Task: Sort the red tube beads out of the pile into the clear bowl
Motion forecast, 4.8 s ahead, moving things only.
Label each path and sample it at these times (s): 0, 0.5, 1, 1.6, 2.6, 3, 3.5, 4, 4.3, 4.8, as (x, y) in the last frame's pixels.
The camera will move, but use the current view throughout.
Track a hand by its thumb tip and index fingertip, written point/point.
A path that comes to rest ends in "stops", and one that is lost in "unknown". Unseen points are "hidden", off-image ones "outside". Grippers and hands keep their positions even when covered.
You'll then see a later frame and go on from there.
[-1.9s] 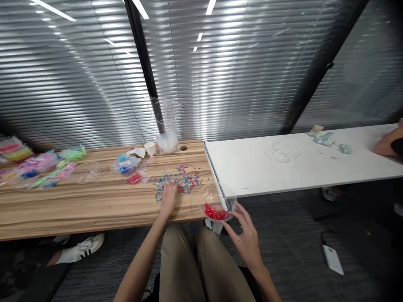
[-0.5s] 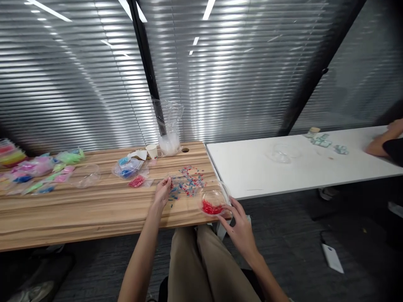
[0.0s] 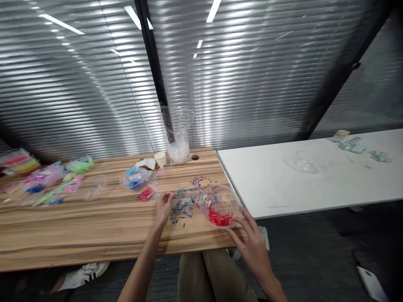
clear plastic bowl with red beads: (220, 207) (228, 215) (240, 218) (234, 216) (235, 216) (233, 211) (231, 209) (230, 212) stops
left hand: (175, 193)/(174, 196) (221, 217)/(228, 220) (202, 217)/(203, 216) (190, 216)/(191, 217) (198, 210)/(201, 209) (198, 208)/(202, 210) (200, 212)/(204, 213) (198, 214)/(200, 216) (197, 214)/(200, 215) (219, 214)/(222, 217)
right hand: (231, 228)/(231, 219) (244, 230)/(240, 223) (259, 230)/(255, 224) (251, 232)/(247, 223) (256, 234)/(250, 222) (253, 227)/(247, 216) (250, 225)/(245, 215) (251, 227)/(246, 217) (250, 228)/(244, 218) (249, 230)/(243, 218)

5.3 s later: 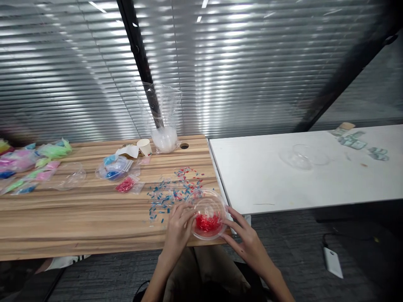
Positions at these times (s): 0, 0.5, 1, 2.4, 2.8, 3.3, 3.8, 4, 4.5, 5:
left hand: (193, 214)/(198, 212) (186, 213)/(189, 210) (184, 213)/(187, 216) (171, 199)/(177, 195) (175, 201)/(177, 198) (173, 202)/(176, 201) stops
right hand: (225, 232)/(220, 222) (231, 226)/(226, 216) (231, 228)/(226, 218) (225, 233)/(219, 222) stops

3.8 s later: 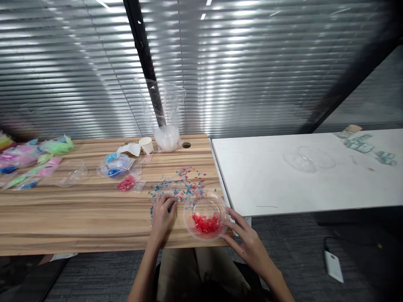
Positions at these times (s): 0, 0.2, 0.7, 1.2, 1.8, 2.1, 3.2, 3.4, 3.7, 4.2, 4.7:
left hand: (175, 202)/(178, 202) (174, 203)/(178, 202) (175, 202)/(178, 202) (176, 202)/(178, 203) (177, 203)/(179, 205) (182, 208)/(185, 211) (175, 196)/(177, 196) (175, 195)/(176, 195) (175, 194)/(177, 196) (175, 192)/(177, 194) (180, 198)/(183, 200)

